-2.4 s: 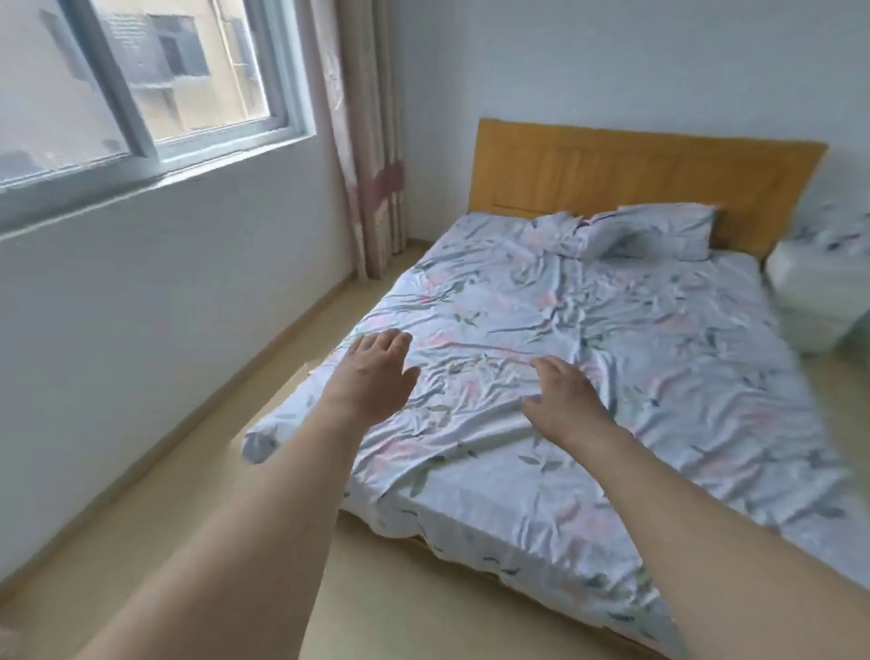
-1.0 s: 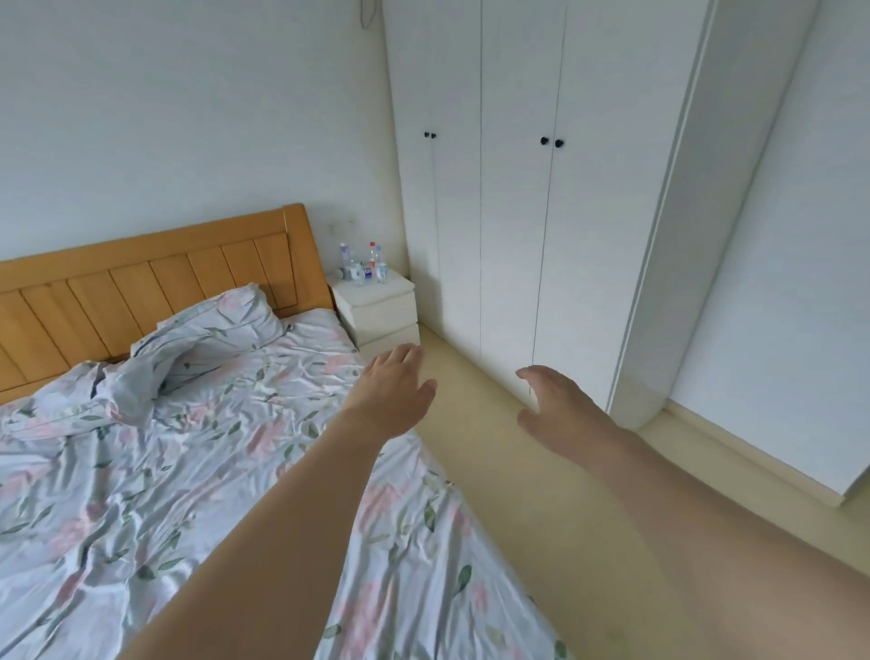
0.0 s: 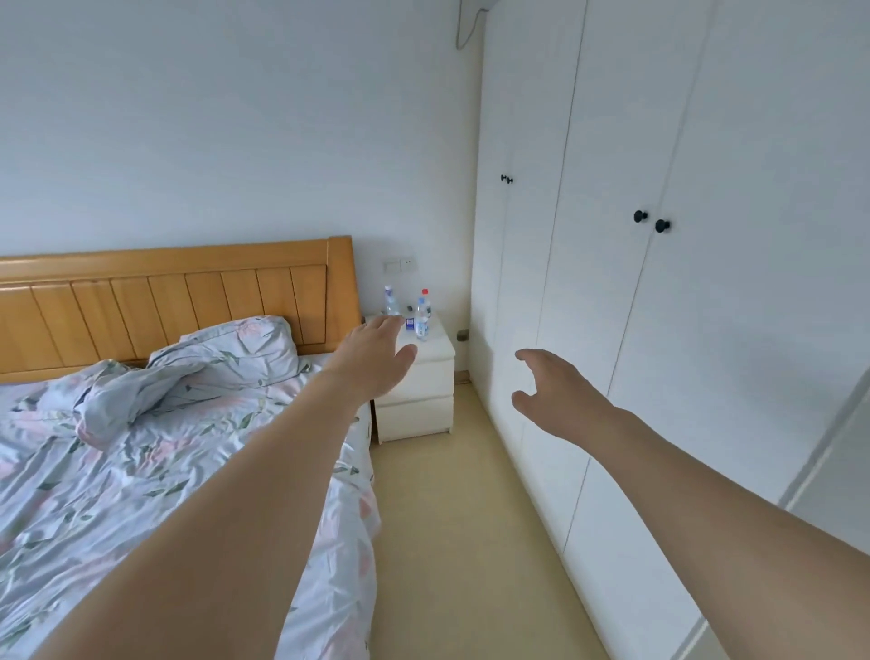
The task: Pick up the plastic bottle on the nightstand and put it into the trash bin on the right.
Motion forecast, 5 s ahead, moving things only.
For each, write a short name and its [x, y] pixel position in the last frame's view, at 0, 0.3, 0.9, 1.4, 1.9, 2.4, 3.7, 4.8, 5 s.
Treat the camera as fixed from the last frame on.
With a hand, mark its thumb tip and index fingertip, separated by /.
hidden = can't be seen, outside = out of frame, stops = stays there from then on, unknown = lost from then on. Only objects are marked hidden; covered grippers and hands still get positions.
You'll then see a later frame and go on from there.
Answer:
pale blue-tinted bottle with pale cap: [392, 320] [392, 320] [392, 320] [392, 320] [396, 320] [387, 309] [278, 351] outside outside
clear bottle with light blue cap: [421, 321] [421, 321] [421, 321] [421, 321] [420, 323] [409, 304] [297, 323] outside outside
left hand: [413, 344]/[404, 315] [389, 298]/[380, 281] [408, 258]/[403, 251] [393, 267]/[388, 265] [395, 296]/[392, 296] [386, 282]/[382, 284] [287, 301]/[275, 305] outside unknown
right hand: [524, 391]/[524, 362] [480, 311]/[480, 297] [463, 263]/[462, 255] [432, 267]/[431, 265] [417, 296]/[416, 294] [407, 277]/[408, 275] [302, 284]/[295, 282] [8, 607]/outside outside

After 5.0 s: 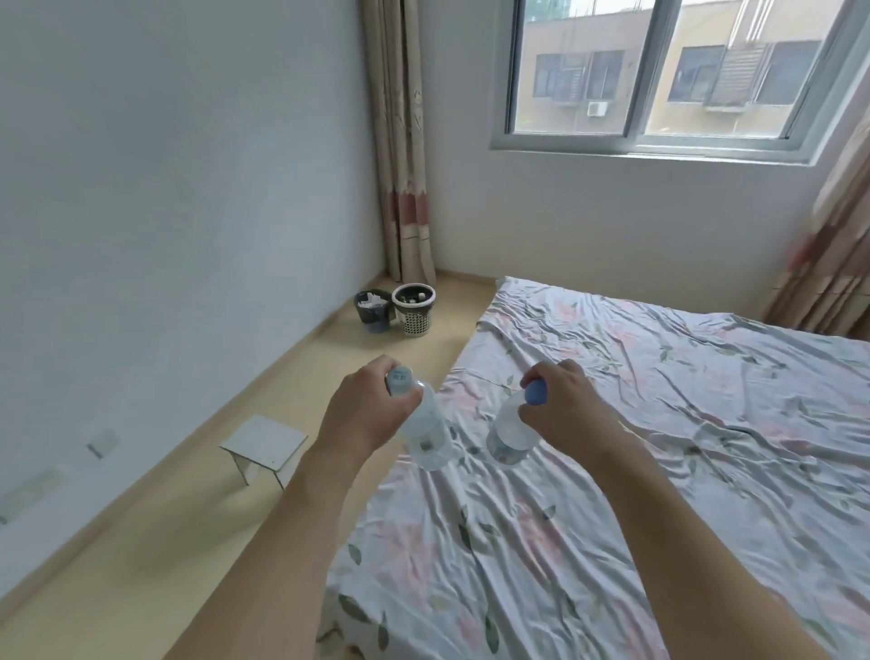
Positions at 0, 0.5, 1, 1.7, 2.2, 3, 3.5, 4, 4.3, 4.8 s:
pale blue-tinted bottle with pale cap: [421, 422] [292, 349] [247, 292] [310, 241] [349, 218] [389, 216] [404, 277] [404, 304] stops
clear bottle with light blue cap: [517, 425] [354, 350] [286, 287] [333, 234] [376, 213] [405, 208] [411, 269] [409, 289] stops
left hand: [419, 385]/[406, 385] [285, 323]/[280, 322] [237, 272]/[233, 274] [302, 225]/[300, 226] [343, 204]/[340, 204] [384, 203]/[383, 203] [403, 264]/[402, 265] [402, 291]/[401, 291] [401, 275]/[401, 274] [410, 213]/[412, 214]
right hand: [527, 403]/[524, 382] [361, 331]/[363, 318] [290, 274]/[294, 266] [337, 227]/[341, 221] [379, 208]/[383, 205] [410, 206]/[412, 204] [414, 268]/[416, 268] [409, 288]/[412, 288] [411, 272]/[418, 272] [422, 212]/[430, 208]

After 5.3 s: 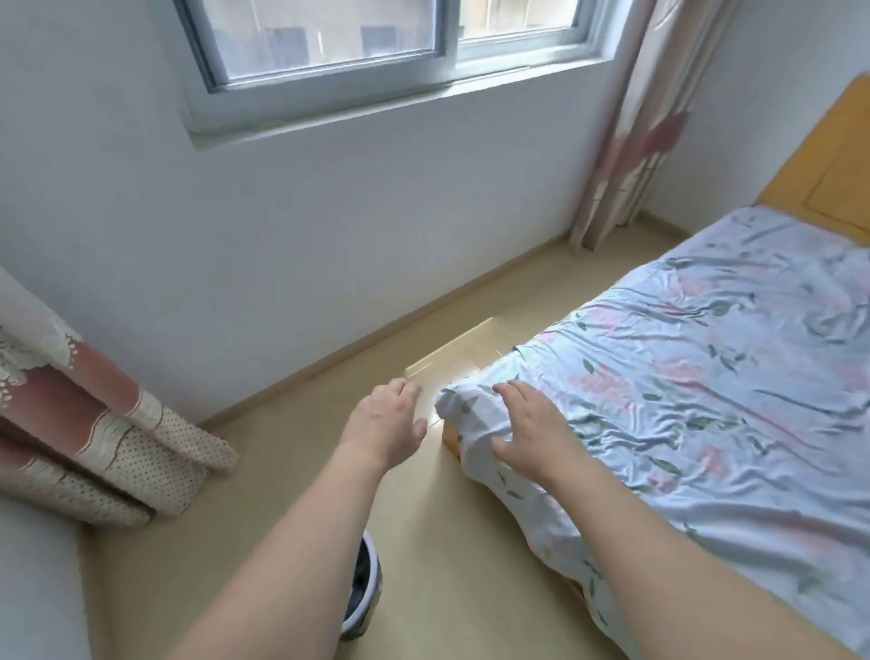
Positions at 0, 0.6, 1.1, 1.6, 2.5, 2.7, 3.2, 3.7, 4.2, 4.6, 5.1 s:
left hand: [425, 414]/[417, 382] outside outside unknown
right hand: [495, 429]/[493, 385] outside unknown

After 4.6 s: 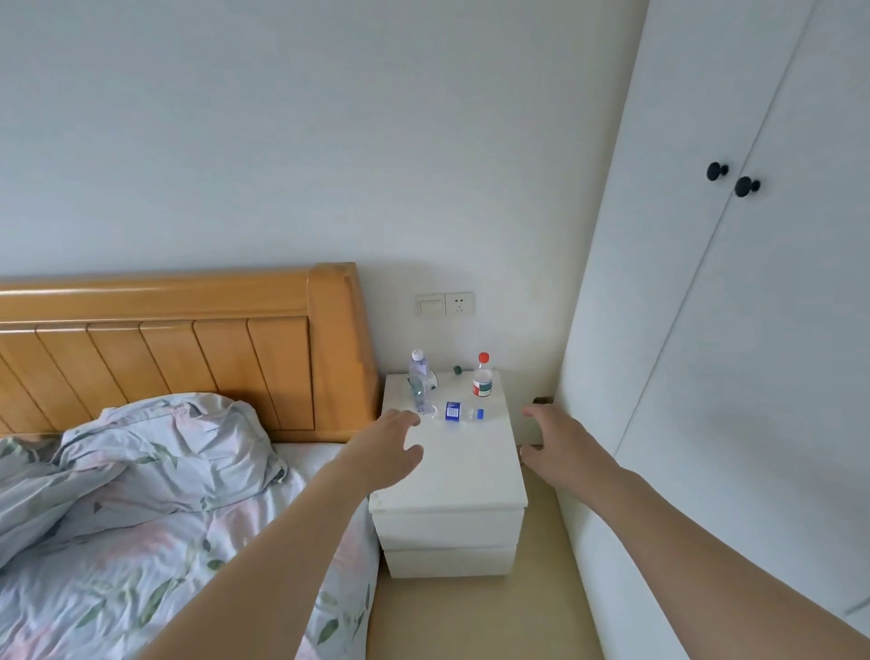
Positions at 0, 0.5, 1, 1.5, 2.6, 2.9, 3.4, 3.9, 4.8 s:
bottle with dark blue cap and label: [453, 411] [453, 411] [468, 417] [463, 429] [214, 519] outside hidden hidden hidden
clear bottle with red cap: [483, 377] [483, 377] [483, 377] [483, 378] [284, 431] [110, 653] hidden hidden hidden
left hand: [419, 443]/[418, 416] [448, 368]/[448, 358] [461, 396]/[464, 388] [466, 409]/[463, 401] [214, 458]/[195, 473] outside unknown
right hand: [527, 444]/[523, 406] [525, 349]/[521, 331] [492, 350]/[491, 337] [486, 360]/[487, 358] [266, 400]/[257, 396] [66, 632]/[42, 628] unknown

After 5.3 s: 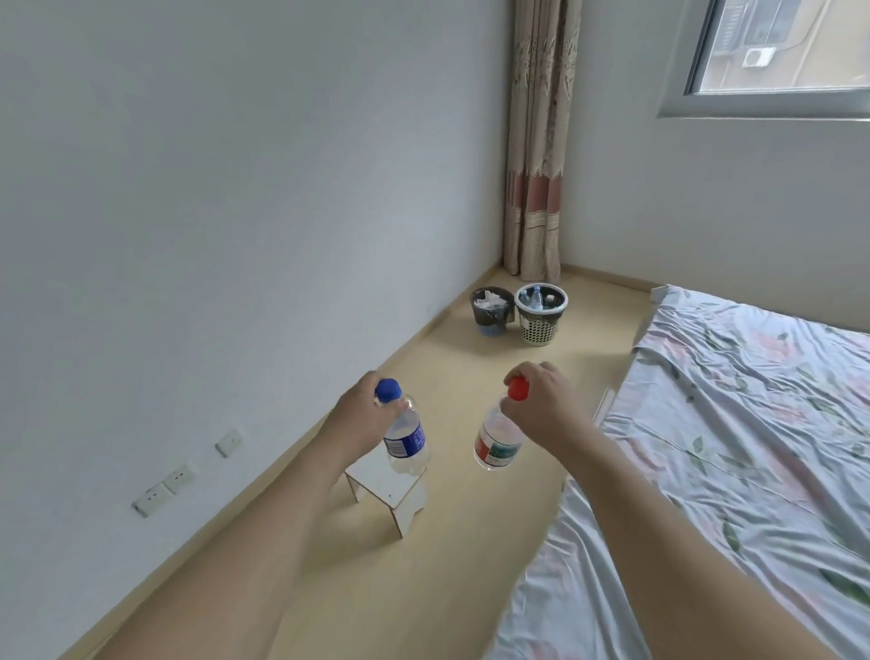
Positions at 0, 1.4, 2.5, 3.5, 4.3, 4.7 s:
bottle with dark blue cap and label: [402, 431] [446, 259] [514, 192] [531, 277] [528, 294] [528, 294]
clear bottle with red cap: [502, 430] [488, 259] [546, 182] [549, 274] [548, 290] [548, 290]
left hand: [404, 398]/[394, 393] [449, 245]/[445, 246] [514, 183]/[511, 185] [532, 268]/[530, 269] [543, 229]/[541, 230] [581, 168]/[582, 167]
right hand: [507, 399]/[506, 382] [498, 252]/[503, 245] [553, 178]/[555, 174] [551, 270]/[550, 270] [566, 231]/[568, 230] [603, 175]/[610, 172]

